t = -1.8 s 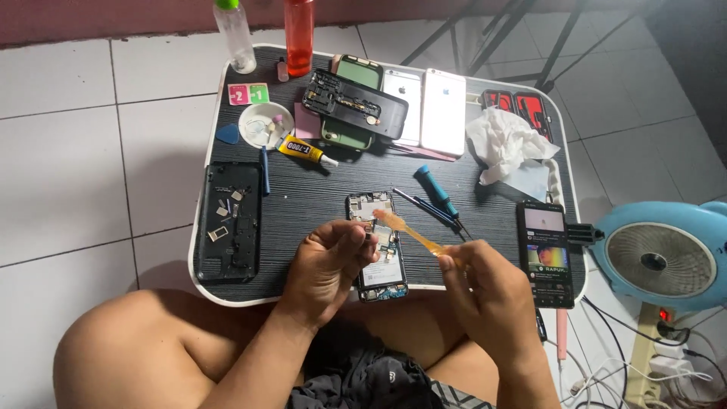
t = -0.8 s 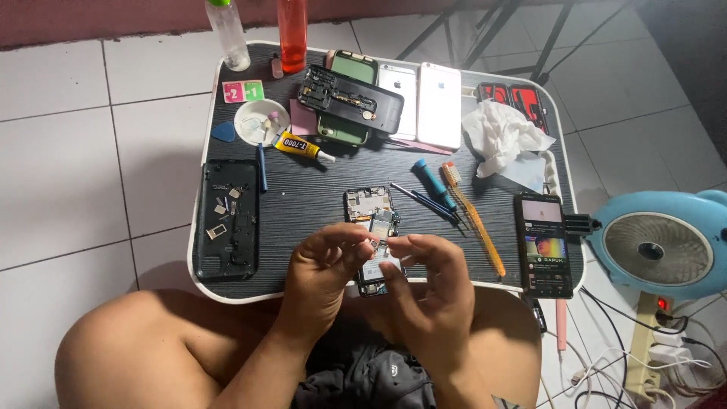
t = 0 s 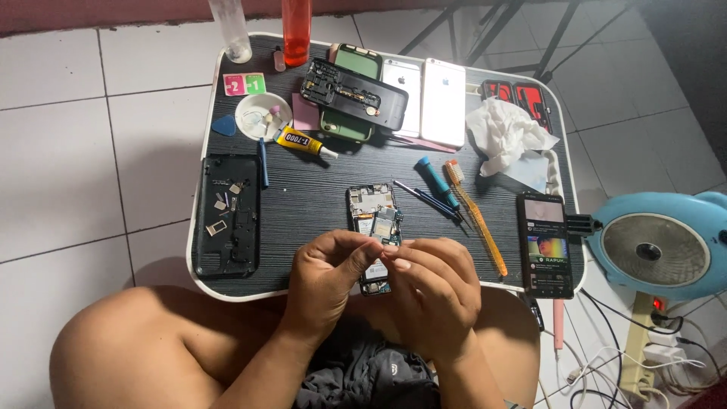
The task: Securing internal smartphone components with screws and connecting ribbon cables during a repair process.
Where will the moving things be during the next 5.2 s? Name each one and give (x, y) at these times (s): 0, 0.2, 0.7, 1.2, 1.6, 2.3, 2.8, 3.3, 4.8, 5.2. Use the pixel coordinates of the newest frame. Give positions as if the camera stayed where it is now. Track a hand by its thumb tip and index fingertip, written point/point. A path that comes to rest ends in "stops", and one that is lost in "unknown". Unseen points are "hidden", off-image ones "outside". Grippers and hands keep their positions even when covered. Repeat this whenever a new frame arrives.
phone motherboard: (384, 226) (384, 226) (384, 226) (384, 226) (387, 230) (380, 211) (370, 187) (370, 187) (376, 189) (376, 189)
tiny camera module: (381, 249) (382, 248) (386, 248) (432, 209) (427, 220) (437, 210) (406, 189) (391, 188) (393, 195) (393, 195)
left hand: (374, 252)/(377, 250) (374, 255)/(380, 247) (377, 252)/(382, 250) (369, 245)/(367, 223) (370, 240)/(387, 204) (377, 226)/(374, 200) (375, 195)/(363, 152) (377, 202)/(376, 164) (389, 203)/(378, 168) (388, 204)/(380, 172)
right hand: (384, 258)/(400, 263) (384, 259)/(402, 260) (388, 259)/(402, 255) (435, 224)/(478, 199) (432, 231)/(458, 205) (442, 224)/(468, 200) (405, 203)/(444, 180) (395, 200)/(422, 182) (401, 204)/(427, 177) (400, 206)/(426, 175)

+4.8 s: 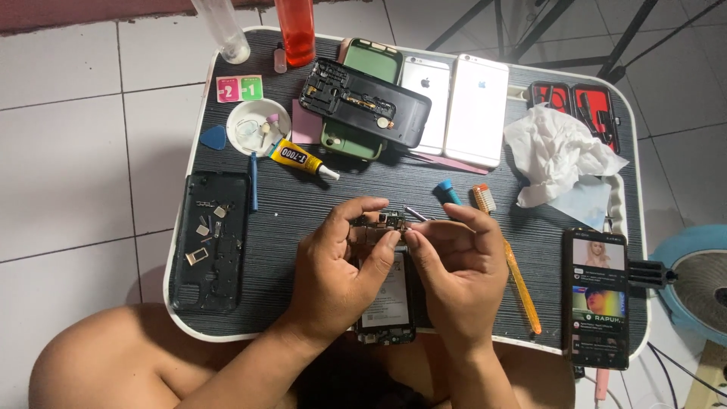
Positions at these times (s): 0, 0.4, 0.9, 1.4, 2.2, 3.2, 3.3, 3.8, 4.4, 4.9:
phone motherboard: (378, 227) (378, 228) (376, 227) (372, 225) (374, 226) (353, 226) (351, 227) (348, 228) (352, 227) (378, 233)
left hand: (394, 244)/(382, 202) (393, 245)/(384, 207) (391, 248)/(383, 205) (383, 251)/(378, 195) (387, 245)/(381, 201) (374, 232)/(367, 210) (373, 233)/(366, 211) (367, 232)/(361, 208) (371, 238)/(362, 202) (386, 257)/(346, 169)
right hand: (411, 241)/(447, 210) (411, 243)/(446, 207) (408, 245)/(444, 207) (395, 259)/(426, 213) (400, 253)/(431, 212) (555, 257)/(655, 226) (555, 258)/(647, 226) (550, 264)/(667, 241) (505, 266)/(550, 242) (417, 240)/(406, 217)

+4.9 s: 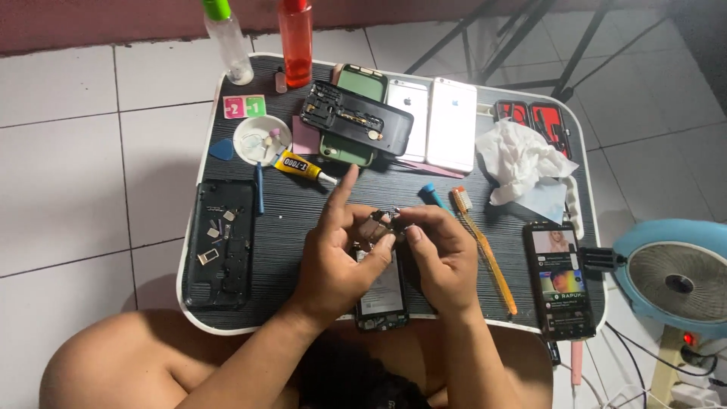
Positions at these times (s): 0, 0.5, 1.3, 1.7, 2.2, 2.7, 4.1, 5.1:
phone motherboard: (378, 226) (384, 218) (393, 217) (394, 213) (393, 218) (399, 217) (386, 228) (341, 205)
left hand: (386, 246)/(351, 171) (391, 239)/(361, 174) (396, 240)/(367, 177) (392, 238)/(365, 176) (385, 246)/(366, 186) (390, 246)/(381, 186) (389, 245)/(393, 203) (333, 210)/(323, 189)
right hand: (412, 231)/(401, 213) (406, 232)/(404, 216) (407, 238)/(434, 201) (406, 238)/(436, 191) (406, 240)/(439, 193) (409, 241)/(444, 187) (397, 248)/(446, 192) (441, 233)/(436, 239)

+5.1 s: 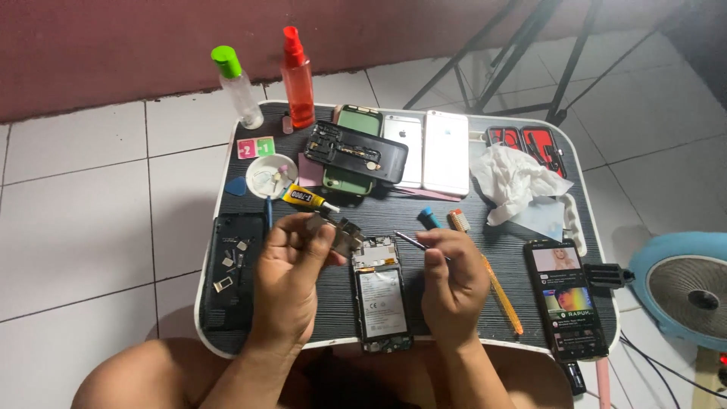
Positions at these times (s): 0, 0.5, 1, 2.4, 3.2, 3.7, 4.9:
opened smartphone chassis with battery: (381, 294) (381, 294) (381, 294) (368, 279) (352, 276) (393, 282) (395, 285)
phone motherboard: (335, 233) (370, 277) (370, 280) (444, 230) (440, 220) (434, 218) (406, 243)
left hand: (327, 238)/(318, 219) (358, 260)/(366, 252) (369, 282)/(393, 269) (383, 315)/(358, 242) (366, 304)/(337, 217) (394, 284)/(412, 248) (393, 282)/(410, 243)
right hand: (430, 254)/(426, 260) (359, 310)/(391, 252) (375, 304)/(396, 259) (436, 239)/(478, 227) (436, 240)/(470, 228) (447, 240)/(468, 217) (426, 247)/(439, 242)

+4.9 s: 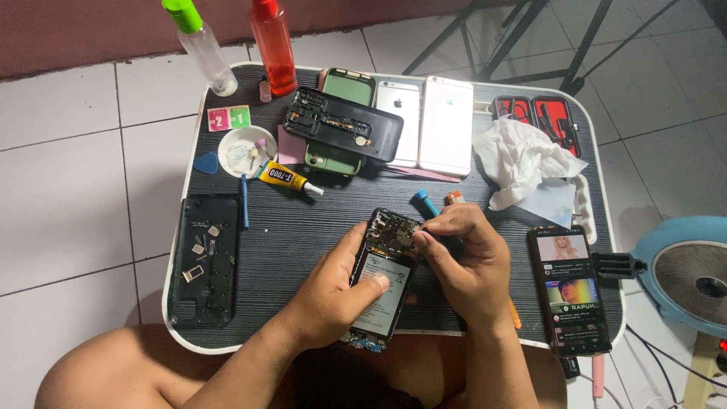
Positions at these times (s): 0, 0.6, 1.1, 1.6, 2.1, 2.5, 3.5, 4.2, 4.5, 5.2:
opened smartphone chassis with battery: (382, 281) (380, 279) (383, 279) (380, 280) (380, 281) (380, 282) (381, 283) (388, 287) stops
left hand: (378, 281)/(399, 236) (376, 282)/(399, 229) (383, 268)/(401, 231) (367, 246)/(393, 259) (375, 253)/(396, 247) (376, 252)/(391, 256) (369, 255)/(380, 259) (371, 260)/(386, 267) (372, 260)/(379, 278) (368, 257)/(368, 283)
right hand: (418, 241)/(432, 236) (422, 239)/(432, 238) (415, 234)/(426, 227) (413, 237)/(420, 227) (415, 251)/(408, 227) (408, 249)/(398, 227) (407, 253)/(402, 250) (402, 255)/(403, 243) stops

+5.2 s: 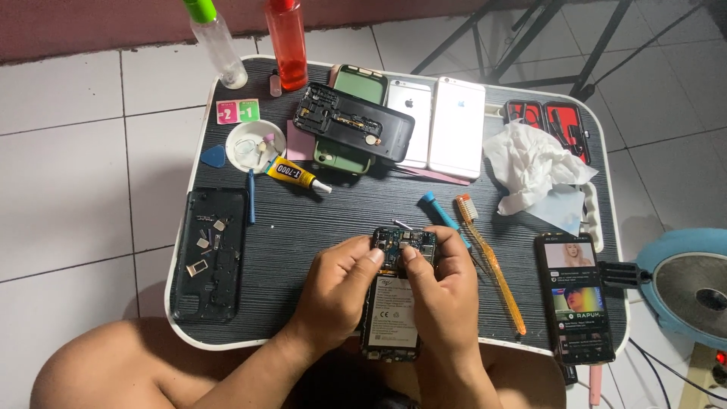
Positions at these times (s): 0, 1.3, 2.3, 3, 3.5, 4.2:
opened smartphone chassis with battery: (396, 293) (395, 291) (396, 281) (376, 255) (377, 257) (363, 262)
phone motherboard: (403, 248) (404, 248) (410, 242) (382, 212) (377, 218) (345, 238)
left hand: (376, 258)/(375, 284) (370, 255)/(380, 281) (396, 282)/(408, 244) (374, 251)/(385, 215) (379, 263)/(371, 213) (367, 275)/(331, 236)
right hand: (409, 255)/(412, 239) (409, 257)/(416, 239) (421, 253)/(429, 235) (393, 267)/(394, 260) (396, 260)/(395, 234) (352, 309)/(368, 234)

